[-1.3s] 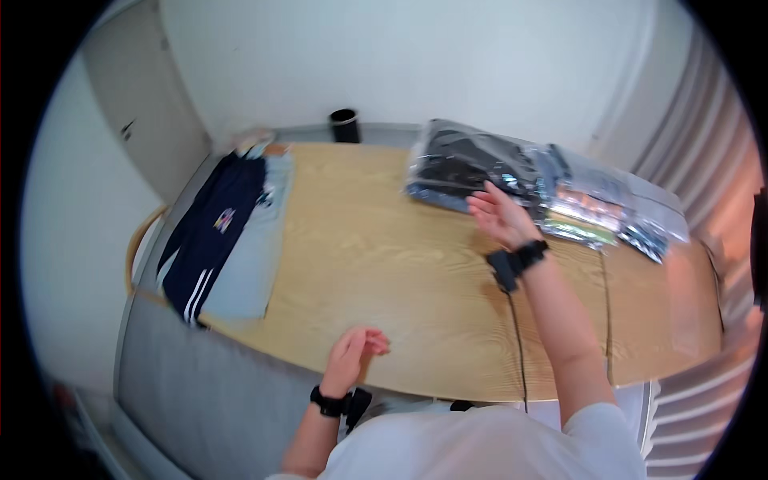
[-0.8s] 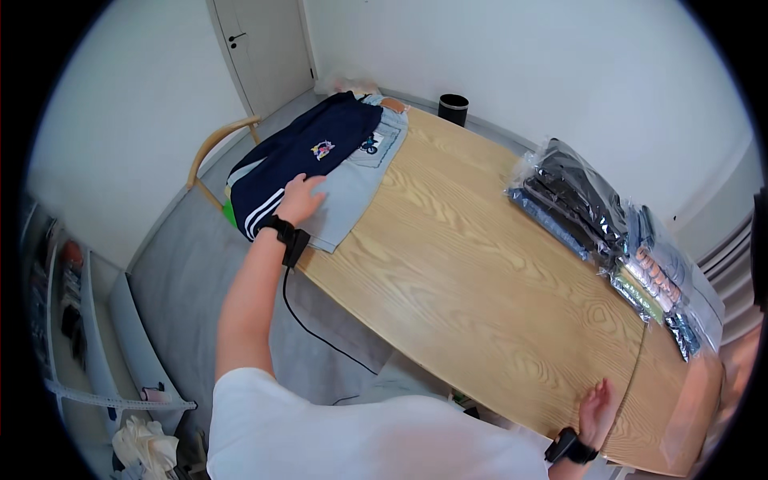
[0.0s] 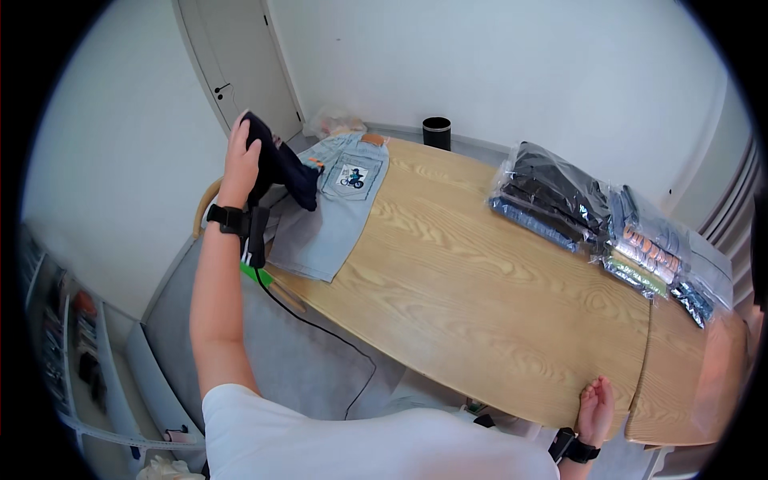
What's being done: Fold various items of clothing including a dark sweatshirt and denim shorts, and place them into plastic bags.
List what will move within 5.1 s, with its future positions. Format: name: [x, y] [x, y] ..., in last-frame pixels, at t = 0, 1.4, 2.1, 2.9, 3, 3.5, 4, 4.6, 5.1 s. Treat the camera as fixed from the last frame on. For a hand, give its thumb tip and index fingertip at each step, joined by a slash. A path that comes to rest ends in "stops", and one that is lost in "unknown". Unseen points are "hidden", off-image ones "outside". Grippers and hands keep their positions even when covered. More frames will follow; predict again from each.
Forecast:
navy sweatpants with white stripes: [274, 168] outside outside outside outside outside outside outside outside
left hand: [253, 141]/[246, 118] outside [594, 478]/[611, 461] [615, 476]/[617, 475] outside/[616, 479] outside outside/[619, 474] outside outside

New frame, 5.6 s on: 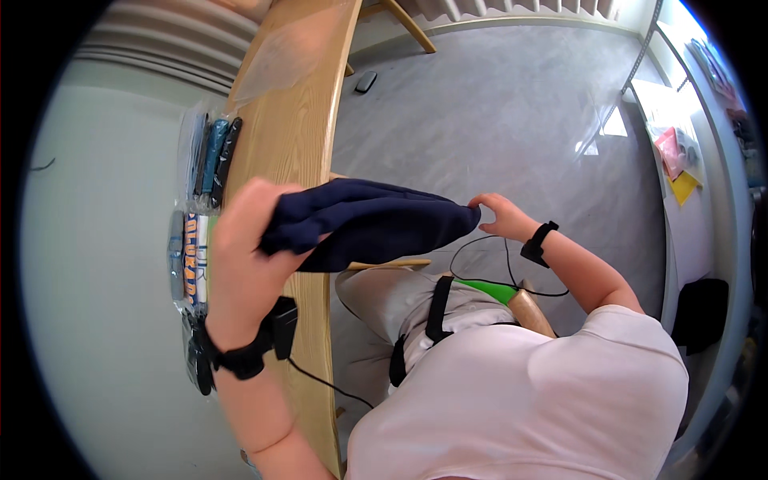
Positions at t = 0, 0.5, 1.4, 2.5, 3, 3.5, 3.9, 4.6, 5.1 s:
navy sweatpants with white stripes: [366, 223] [323, 239] [290, 306] [284, 374] [276, 369] [286, 372] [274, 375] [270, 378] [266, 381]
left hand: [315, 231]/[298, 199] [238, 246]/[223, 215] [128, 398]/[128, 383] [279, 453]/[290, 452] [263, 441]/[258, 438] [262, 412]/[255, 410] [305, 400]/[288, 394] [298, 396]/[286, 394] [300, 404]/[287, 400]
right hand: [484, 225]/[471, 204] [470, 262]/[461, 253] [465, 202]/[474, 190] [256, 229]/[271, 227] [259, 220]/[259, 204] [281, 222]/[283, 201] [252, 243]/[238, 230] [279, 364]/[282, 358] [301, 385]/[290, 383]

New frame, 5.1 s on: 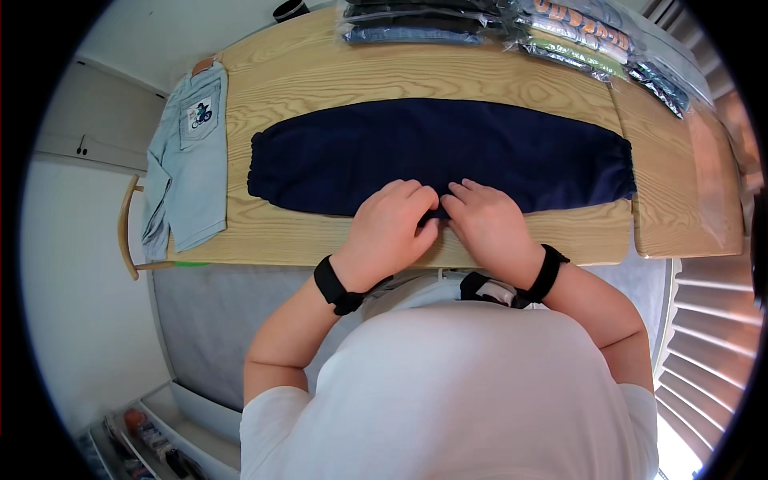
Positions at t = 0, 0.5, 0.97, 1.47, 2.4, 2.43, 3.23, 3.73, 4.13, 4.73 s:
navy sweatpants with white stripes: [438, 151] [436, 161] [433, 154] [436, 154] [458, 160] [459, 158] [401, 153] [394, 157] [401, 156] [405, 154]
left hand: [424, 225]/[426, 204] [386, 214]/[390, 203] [378, 199]/[372, 188] [421, 218]/[436, 186] [435, 232]/[444, 189] [435, 232]/[445, 188] [443, 229]/[449, 187] [442, 230]/[443, 186] [425, 208]/[413, 157] [417, 178]/[422, 162]
right hand: [453, 219]/[453, 202] [495, 217]/[492, 211] [487, 175]/[491, 174] [485, 178]/[492, 171] [622, 167]/[623, 164] [625, 165]/[625, 161] [480, 163]/[484, 119] [464, 173]/[462, 141] [453, 201]/[450, 147] [535, 193]/[521, 145]

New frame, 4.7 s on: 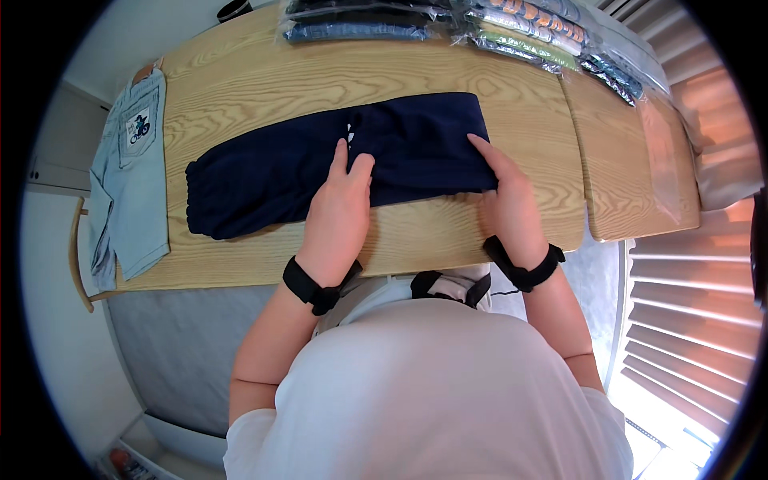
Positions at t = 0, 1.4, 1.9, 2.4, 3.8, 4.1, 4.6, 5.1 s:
navy sweatpants with white stripes: [348, 156] [330, 165] [431, 135] [415, 151] stops
clear plastic bag: [662, 158] [662, 158] [662, 158] [662, 158] [662, 158] [660, 156] [666, 158] [678, 122]
left hand: [362, 181]/[366, 164] [205, 197]/[208, 197] [424, 75]/[396, 55] [386, 209]/[409, 172] [323, 239]/[302, 193] [320, 235]/[300, 199] [316, 225]/[300, 192] [315, 170]/[314, 106]
right hand: [486, 189]/[471, 140] [362, 199]/[351, 159] [358, 201]/[352, 166] [424, 252]/[405, 223] [646, 149]/[653, 145] [643, 181]/[646, 181] [660, 177]/[659, 179] [644, 210]/[639, 211]

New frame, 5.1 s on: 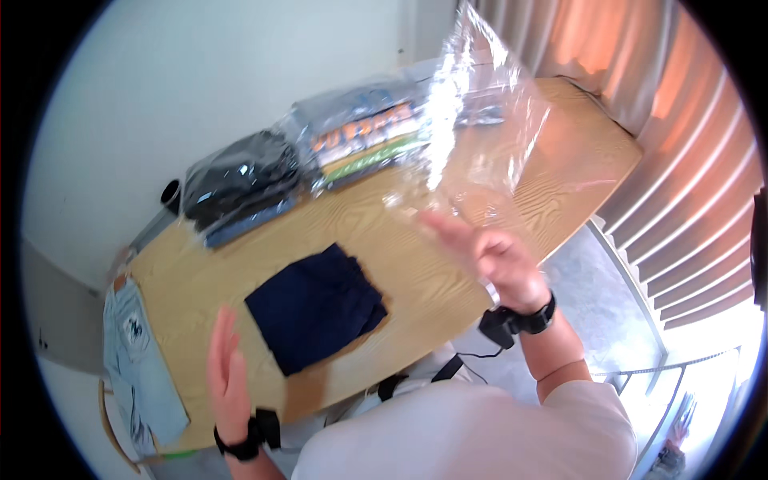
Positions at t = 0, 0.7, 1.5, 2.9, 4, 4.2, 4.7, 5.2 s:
navy sweatpants with white stripes: [316, 308] [316, 308] [375, 280] [307, 378] [246, 341] [225, 350] [196, 328] [183, 347]
clear plastic bag: [474, 144] [254, 317] [240, 339] [217, 343] [230, 338] [225, 345] [216, 355] [227, 362]
left hand: [241, 354]/[227, 315] [215, 362]/[200, 338] [194, 386]/[178, 374] [251, 403]/[232, 364] [276, 417]/[281, 390] [278, 421]/[284, 394] [283, 433]/[286, 411] [228, 427]/[209, 414]
right hand: [481, 258]/[480, 261] [321, 346]/[316, 340] [417, 227]/[407, 238] [310, 332]/[299, 347] [263, 299]/[253, 307] [244, 322]/[236, 327] [209, 309]/[205, 311] [297, 412]/[299, 411]

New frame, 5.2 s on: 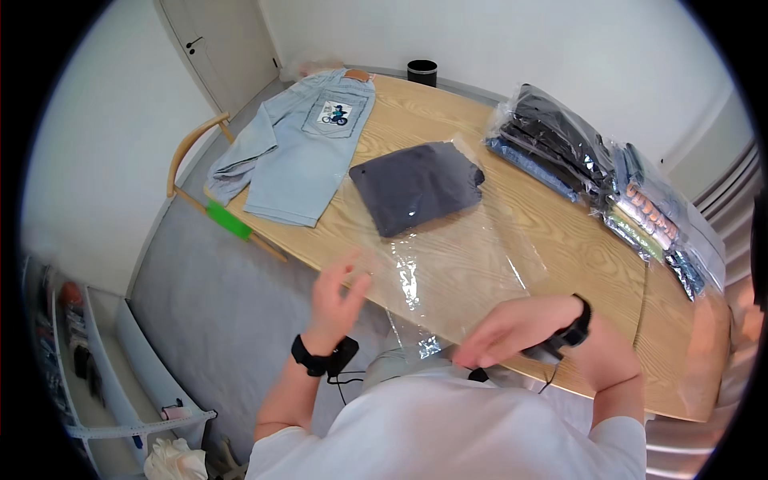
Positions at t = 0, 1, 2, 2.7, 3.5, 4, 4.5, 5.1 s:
navy sweatpants with white stripes: [416, 186] [544, 264] [589, 276] [592, 275] [539, 310] [537, 302] stops
clear plastic bag: [442, 240] [519, 315] [569, 299] [607, 246] [542, 304] stops
left hand: [366, 280]/[359, 253] [491, 263]/[474, 247] [516, 235]/[525, 234] [519, 211]/[523, 235] [467, 283]/[466, 306] [498, 292]/[501, 275] [520, 346]/[545, 302] [521, 343]/[544, 302]
right hand: [480, 342]/[465, 339] [590, 330]/[587, 333] [644, 323]/[637, 303] [664, 310]/[643, 317] [605, 355]/[593, 362] [550, 327]/[560, 305] [541, 332]/[554, 304] [541, 331]/[553, 303]

